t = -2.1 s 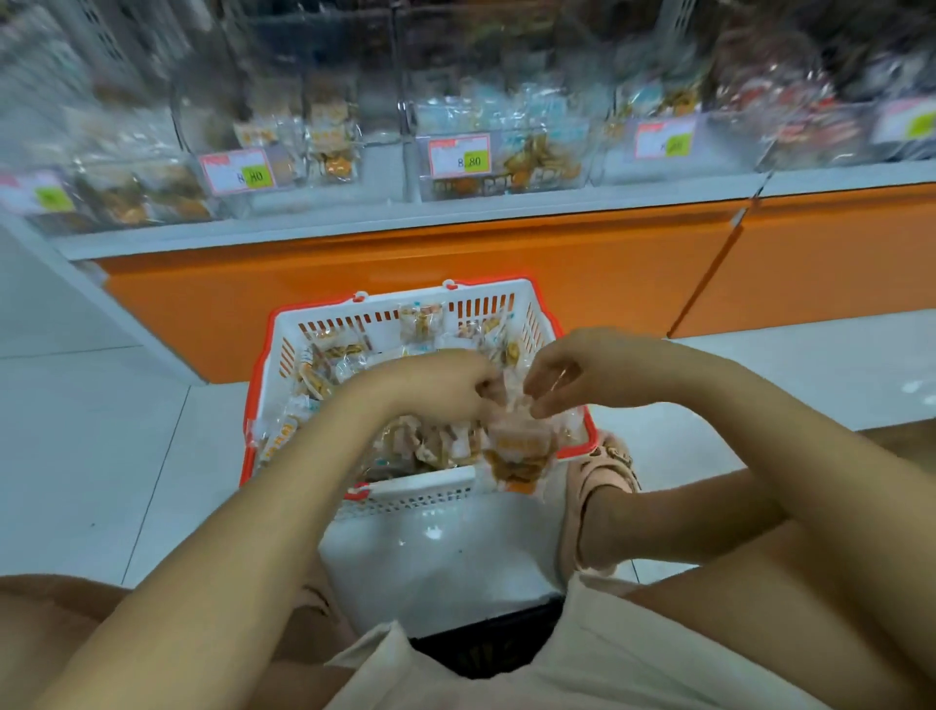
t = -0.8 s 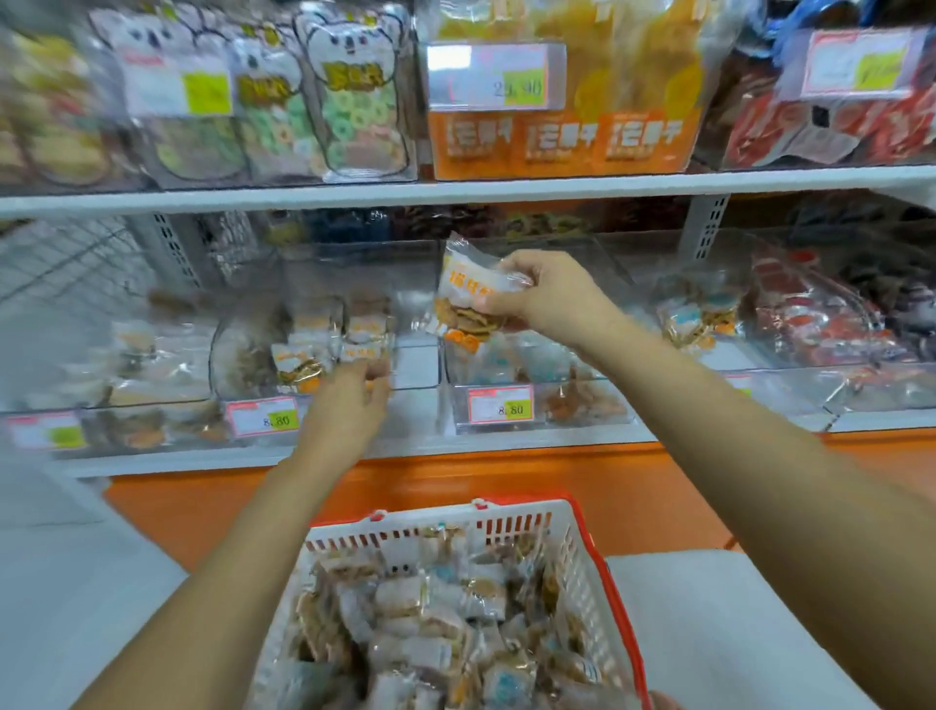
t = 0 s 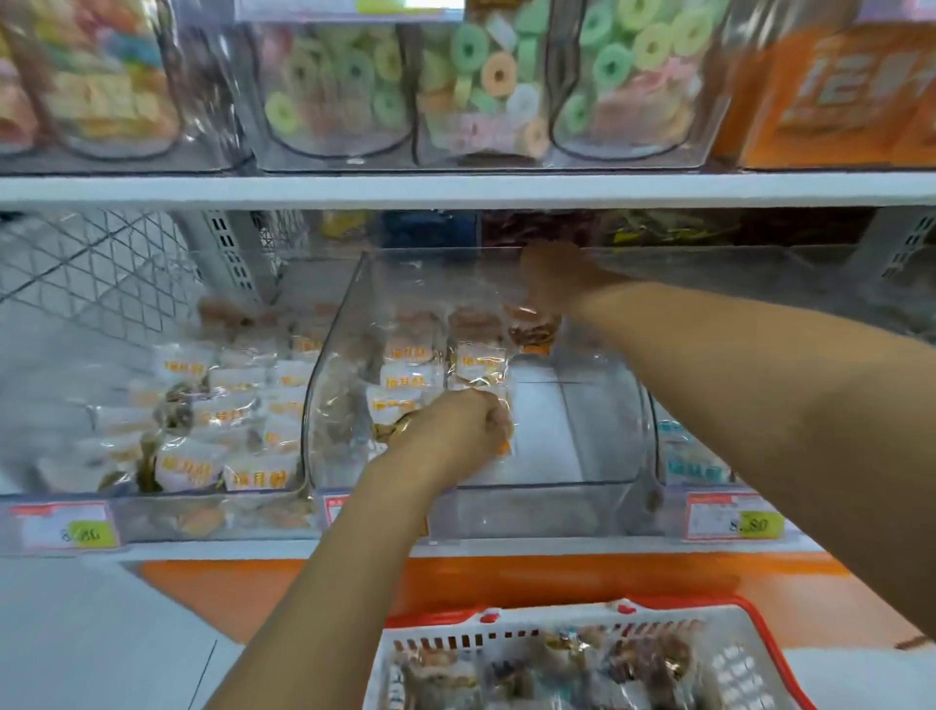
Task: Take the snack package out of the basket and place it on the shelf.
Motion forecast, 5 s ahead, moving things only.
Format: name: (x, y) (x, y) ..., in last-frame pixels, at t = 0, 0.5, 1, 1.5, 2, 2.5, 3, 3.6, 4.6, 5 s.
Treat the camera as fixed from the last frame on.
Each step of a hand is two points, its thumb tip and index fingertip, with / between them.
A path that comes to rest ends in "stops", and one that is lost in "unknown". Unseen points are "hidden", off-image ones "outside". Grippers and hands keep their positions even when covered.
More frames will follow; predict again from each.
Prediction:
clear snack packet with blue label: hidden hidden hidden (576, 692) outside outside outside (921, 401) outside outside
left hand: (499, 419)/(503, 428) (496, 377)/(503, 397) (486, 649)/(473, 707) outside outside outside (925, 470)/(915, 480) (927, 475)/outside outside outside
right hand: (534, 279)/(538, 283) (525, 299)/(532, 274) outside/(638, 703) (617, 670)/(589, 633) outside outside outside (898, 402)/(915, 392) (673, 677)/(680, 695) (690, 691)/(683, 698)

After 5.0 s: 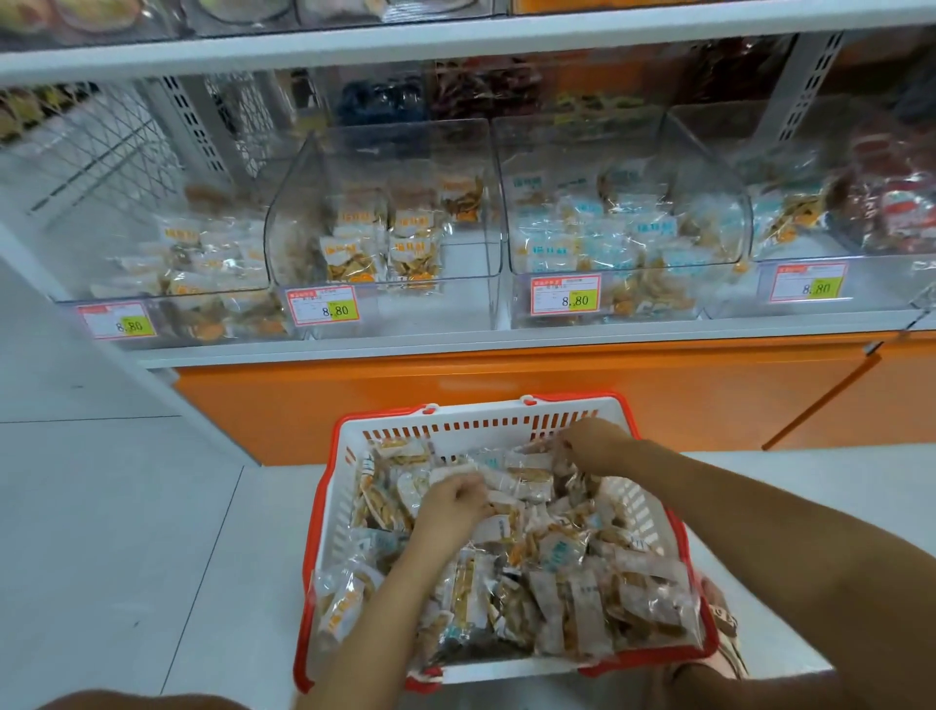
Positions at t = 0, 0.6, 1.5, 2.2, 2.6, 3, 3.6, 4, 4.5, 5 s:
clear snack packet with blue label: (563, 466) (564, 448) (788, 216) (848, 201) (807, 213) (803, 206) (813, 211) (819, 214) stops
clear snack packet with orange label: hidden hidden hidden hidden hidden hidden hidden hidden (658, 582) (626, 519)
left hand: (486, 484)/(486, 476) (551, 400)/(552, 413) (721, 187)/(739, 192) (791, 251)/(774, 261) (754, 259)/(750, 248) (750, 267)/(755, 245) (841, 219)/(812, 231) (630, 447)/(618, 454) (676, 624)/(668, 557) (628, 491)/(637, 494)
right hand: (566, 444)/(565, 453) (618, 471)/(620, 478) (787, 231)/(770, 239) (864, 180)/(855, 184) (826, 183)/(820, 189) (814, 217)/(788, 207) (816, 199)/(849, 209) (690, 412)/(705, 414) (738, 525)/(661, 498) (695, 495)/(659, 461)

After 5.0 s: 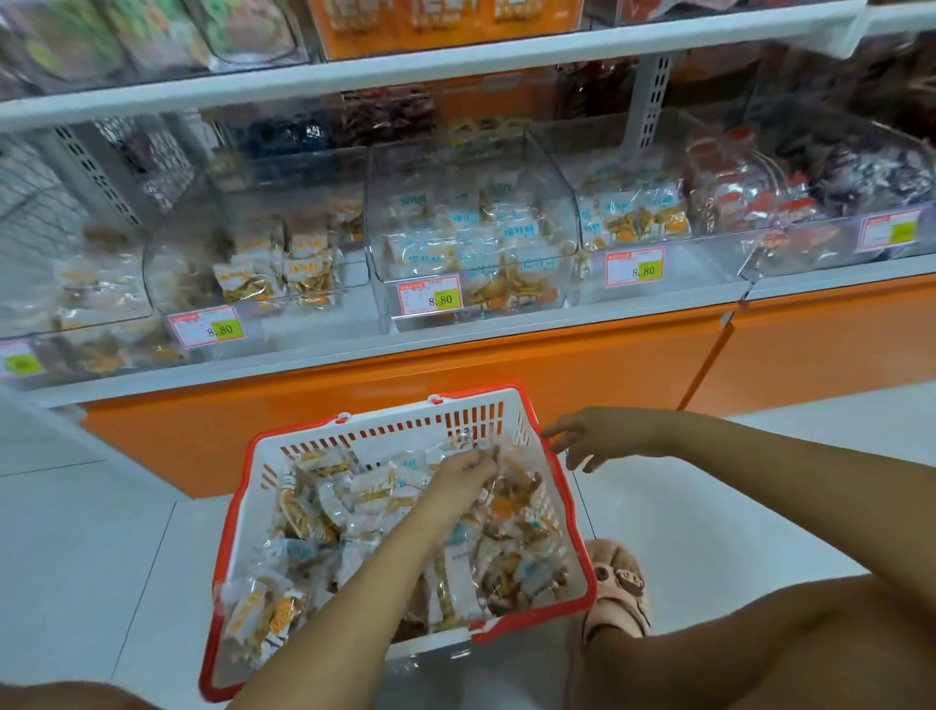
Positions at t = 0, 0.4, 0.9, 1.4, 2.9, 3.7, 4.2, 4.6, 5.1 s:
clear snack packet with orange label: (506, 490) (529, 413) (469, 318) (293, 180) (341, 230) stops
clear snack packet with orange label: hidden hidden hidden hidden hidden (373, 498) (371, 430) (349, 350) (312, 309)
left hand: (505, 465)/(516, 467) (523, 407)/(529, 394) (458, 335)/(468, 333) (246, 302)/(237, 272) (322, 289)/(324, 299) (347, 509)/(335, 528) (354, 446)/(351, 458) (282, 338)/(291, 389) (233, 272)/(239, 331)
right hand: (561, 460)/(537, 436) (528, 372)/(530, 391) (464, 295)/(468, 297) (306, 202)/(326, 189) (358, 248)/(356, 242) (394, 537)/(387, 489) (375, 428)/(376, 432) (355, 363)/(370, 351) (331, 345)/(328, 335)

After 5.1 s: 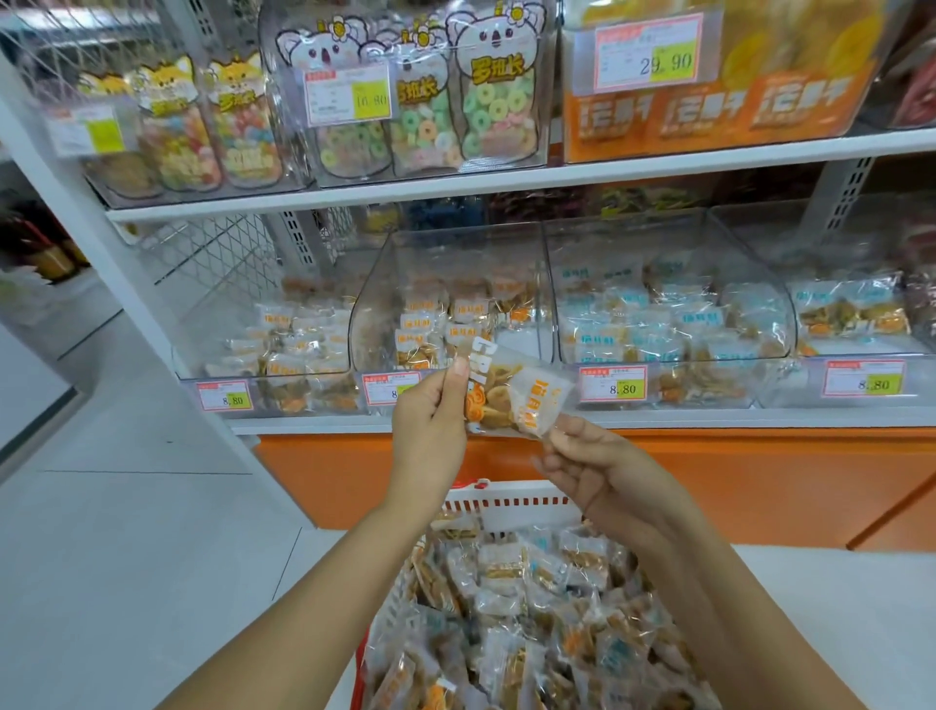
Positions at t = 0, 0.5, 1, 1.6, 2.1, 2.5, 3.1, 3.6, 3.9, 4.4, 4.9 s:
clear snack packet with orange label: (509, 392) (497, 341) (497, 268) (523, 301) (515, 313) (515, 321) (512, 310) stops
clear snack packet with blue label: hidden hidden hidden hidden hidden hidden hidden hidden (499, 642) (491, 552) (510, 437)
left hand: (461, 358)/(459, 416) (446, 308)/(442, 351) (421, 326)/(429, 343) (427, 342)/(432, 361) (495, 370)/(479, 376) (483, 358)/(475, 359) (448, 365)/(431, 359) (438, 337)/(435, 369) (448, 567)/(432, 584) (451, 517)/(458, 563) (458, 398)/(486, 407)
right hand: (547, 443)/(543, 432) (551, 356)/(556, 364) (486, 271)/(503, 246) (508, 291)/(509, 281) (513, 315)/(511, 298) (509, 334)/(514, 327) (500, 328)/(512, 336) (517, 574)/(515, 554) (507, 670)/(499, 612) (515, 528)/(506, 534) (544, 429)/(543, 436)

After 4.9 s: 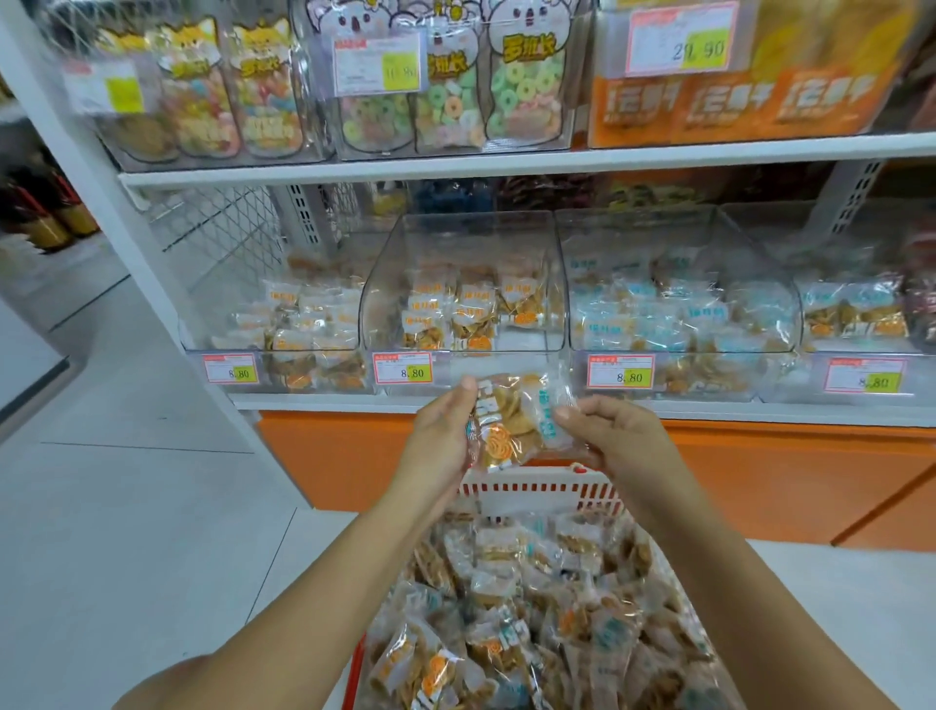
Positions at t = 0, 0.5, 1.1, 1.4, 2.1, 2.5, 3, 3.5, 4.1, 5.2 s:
clear snack packet with blue label: (519, 420) (655, 312) (893, 291) (859, 327) (860, 303) (834, 314) stops
clear snack packet with blue label: hidden hidden hidden hidden hidden hidden (612, 616) (662, 521) (818, 390) (899, 319)
left hand: (471, 377)/(497, 389) (595, 310)/(627, 333) (836, 292)/(825, 300) (839, 313)/(834, 321) (839, 325)/(833, 337) (730, 405)/(707, 436) (610, 620)/(602, 613) (675, 510)/(699, 534) (812, 423)/(777, 378) (811, 320)/(776, 281)
right hand: (556, 411)/(554, 419) (740, 288)/(739, 330) (929, 248)/(912, 258) (861, 295)/(839, 296) (905, 266)/(907, 286) (784, 403)/(847, 416) (685, 648)/(704, 650) (678, 552)/(659, 490) (826, 436)/(824, 350) (911, 331)/(907, 278)

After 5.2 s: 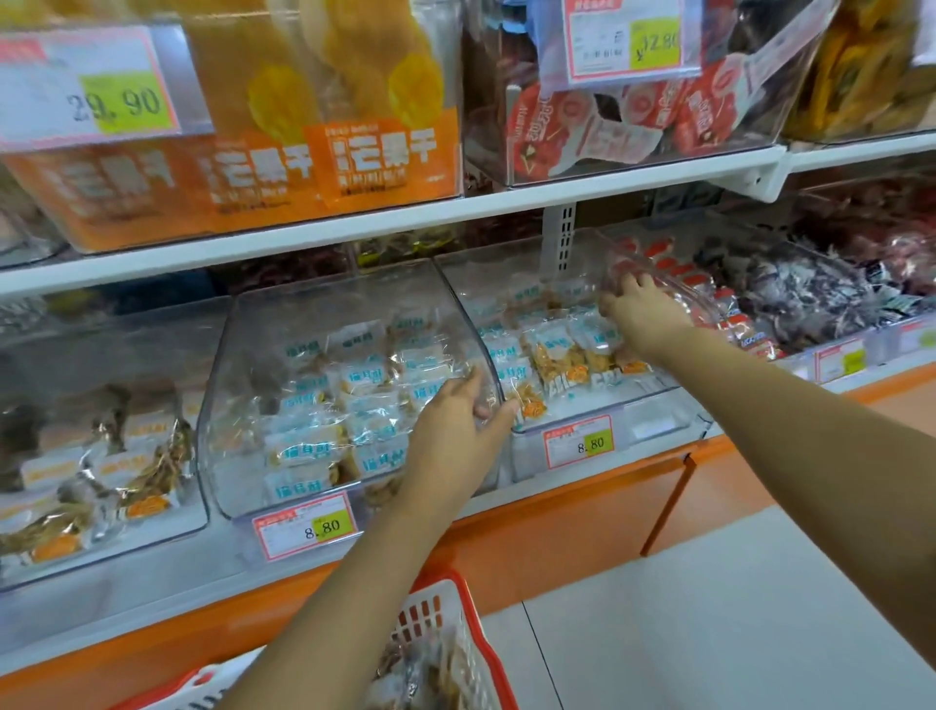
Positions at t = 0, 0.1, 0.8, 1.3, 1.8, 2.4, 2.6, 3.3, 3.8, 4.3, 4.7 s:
clear snack packet with blue label: hidden hidden hidden outside outside outside outside (415, 456) (574, 326) (530, 390) hidden
left hand: (512, 393)/(478, 348) (512, 395)/(477, 351) outside outside outside outside (250, 645)/(257, 662) (312, 449)/(351, 456) (504, 375)/(489, 384) (511, 393)/(492, 399) (436, 547)/(432, 556)
right hand: (624, 360)/(610, 306) (632, 352)/(618, 298) (481, 675)/(511, 674) outside outside outside (405, 673)/(407, 677) (470, 439)/(448, 479) (605, 272)/(610, 310) (537, 373)/(531, 376) (507, 409)/(555, 428)

